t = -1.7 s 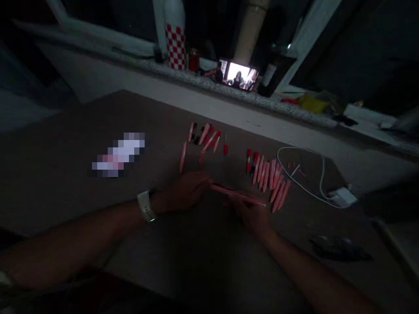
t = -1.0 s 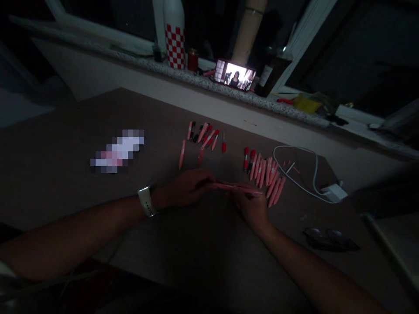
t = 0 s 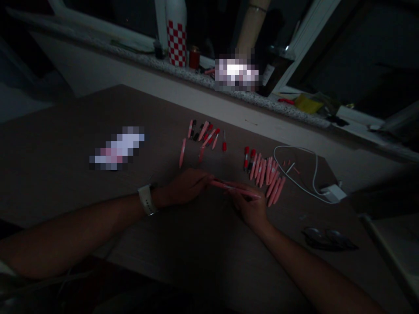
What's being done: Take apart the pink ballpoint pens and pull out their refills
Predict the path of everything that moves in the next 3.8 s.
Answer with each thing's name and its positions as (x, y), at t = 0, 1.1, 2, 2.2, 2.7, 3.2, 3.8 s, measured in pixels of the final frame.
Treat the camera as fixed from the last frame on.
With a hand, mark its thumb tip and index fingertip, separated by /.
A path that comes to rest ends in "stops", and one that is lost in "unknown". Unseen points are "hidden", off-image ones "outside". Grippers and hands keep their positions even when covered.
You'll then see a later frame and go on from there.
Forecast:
pink pen front barrel: (220, 184) (220, 185) (214, 175) (214, 172) (212, 172) (210, 173) (206, 166)
pink pen rear barrel: (247, 193) (249, 191) (253, 186) (257, 183) (257, 182) (247, 182) (249, 192)
white pen refill: hidden hidden (227, 179) (229, 177) (227, 177) (224, 180) (223, 171)
left hand: (212, 177)/(209, 191) (215, 181)/(212, 188) (210, 169)/(210, 177) (210, 167)/(210, 174) (208, 166)/(210, 172) (207, 167)/(209, 171) (203, 162)/(204, 167)
right hand: (229, 189)/(225, 186) (231, 188)/(227, 185) (236, 184)/(236, 183) (245, 180)/(242, 184) (247, 177)/(245, 181) (233, 181)/(234, 184) (236, 192)/(234, 192)

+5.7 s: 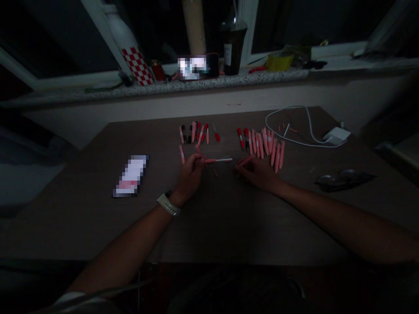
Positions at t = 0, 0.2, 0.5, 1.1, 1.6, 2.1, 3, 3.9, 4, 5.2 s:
pink pen front barrel: hidden (208, 161) (210, 163) (211, 164) (212, 165) (205, 159) (212, 167) (225, 179) (225, 179) (229, 191)
white pen refill: hidden (223, 161) (226, 164) (227, 166) (229, 171) (227, 168) (230, 172) (231, 172) (231, 173) (225, 177)
right hand: (236, 168)/(237, 169) (237, 166)/(237, 168) (237, 168)/(238, 166) (238, 170)/(240, 169) (237, 175)/(237, 160) (239, 176)/(239, 174) (237, 183)/(234, 175) (236, 184)/(233, 172) (237, 184)/(232, 172) (235, 187)/(234, 182)

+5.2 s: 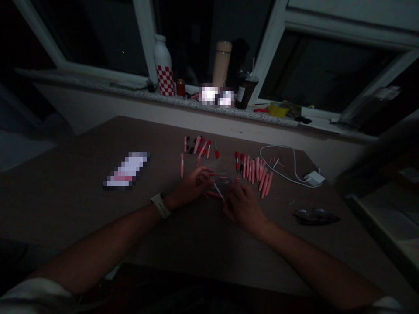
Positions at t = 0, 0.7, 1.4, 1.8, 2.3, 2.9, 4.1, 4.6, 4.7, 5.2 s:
white pen refill: (219, 192) (220, 191) (223, 193) (224, 199) (224, 199) (224, 199) (224, 199) (224, 191) stops
left hand: (214, 181)/(213, 175) (210, 178)/(210, 178) (211, 189)/(213, 187) (210, 187)/(212, 186) (209, 187)/(211, 186) (209, 187)/(210, 187) (220, 209)/(223, 207) (208, 182)/(210, 178) (208, 181)/(209, 178) (216, 188)/(219, 184)
right hand: (226, 203)/(225, 198) (226, 205)/(226, 198) (225, 207)/(225, 198) (233, 187)/(235, 190) (219, 151)/(224, 151) (215, 154)/(221, 155) (234, 164)/(237, 171) (225, 203)/(225, 198) (225, 205)/(223, 200) (221, 208)/(218, 207)

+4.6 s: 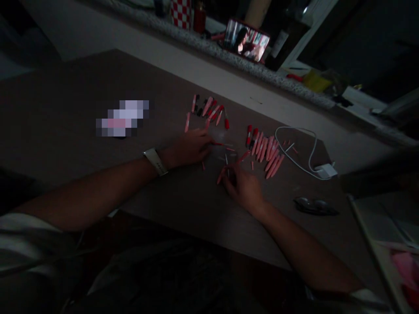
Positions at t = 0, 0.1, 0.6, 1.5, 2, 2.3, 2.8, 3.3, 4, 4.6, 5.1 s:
white pen refill: (227, 162) (228, 162) (225, 162) (226, 171) (226, 176) stops
left hand: (212, 149)/(214, 146) (211, 148)/(213, 145) (219, 157)/(222, 154) (226, 161)/(228, 161) (226, 165)/(227, 164) (230, 145)/(229, 146) (230, 144)/(227, 144) (231, 149)/(229, 148) (229, 155)/(231, 155) (222, 155)/(224, 155) (232, 143)/(231, 143)
right hand: (225, 175)/(226, 170) (225, 176)/(224, 171) (221, 178)/(217, 177) (227, 170)/(227, 168) (227, 170)/(224, 167) (230, 168)/(227, 167) stops

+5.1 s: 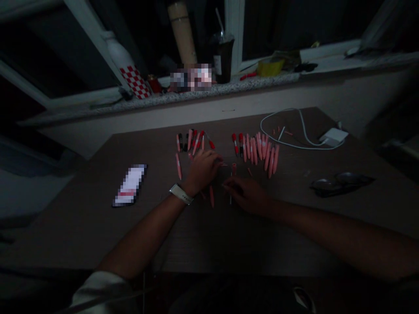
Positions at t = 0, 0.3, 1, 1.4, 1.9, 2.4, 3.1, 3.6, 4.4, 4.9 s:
thin pink pen plunger: hidden hidden hidden (218, 185) (219, 184) (219, 187) (222, 189) (217, 184) (186, 164) (171, 161)
left hand: (221, 163)/(221, 162) (223, 165)/(222, 165) (216, 177)/(218, 175) (215, 184)/(220, 184) (216, 186)/(217, 185) (217, 189)/(218, 186) (219, 192)/(222, 188) (215, 186)/(218, 183) (186, 167)/(189, 165) (171, 163)/(172, 161)
right hand: (226, 188)/(222, 187) (226, 189)/(222, 188) (227, 186)/(222, 186) (226, 187)/(222, 187) (226, 189)/(222, 187) (225, 191)/(221, 189) (224, 190)/(225, 194) (224, 191)/(229, 197) (201, 196)/(213, 195) (184, 164)/(192, 149)

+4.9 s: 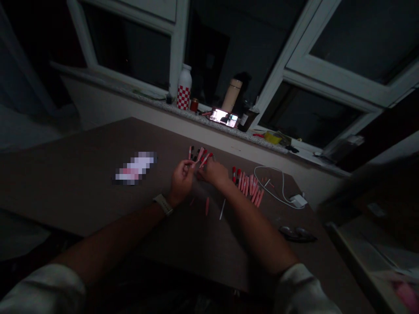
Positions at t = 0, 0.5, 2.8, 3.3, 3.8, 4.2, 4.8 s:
pink pen rear barrel: (201, 170) (216, 167) (233, 204) (236, 203) (234, 205) (229, 208) hidden
right hand: (198, 171)/(207, 163) (213, 167)/(214, 167) (230, 206)/(231, 203) (234, 202)/(237, 203) (229, 207)/(227, 207) (224, 209)/(224, 209) (223, 220)/(223, 222)

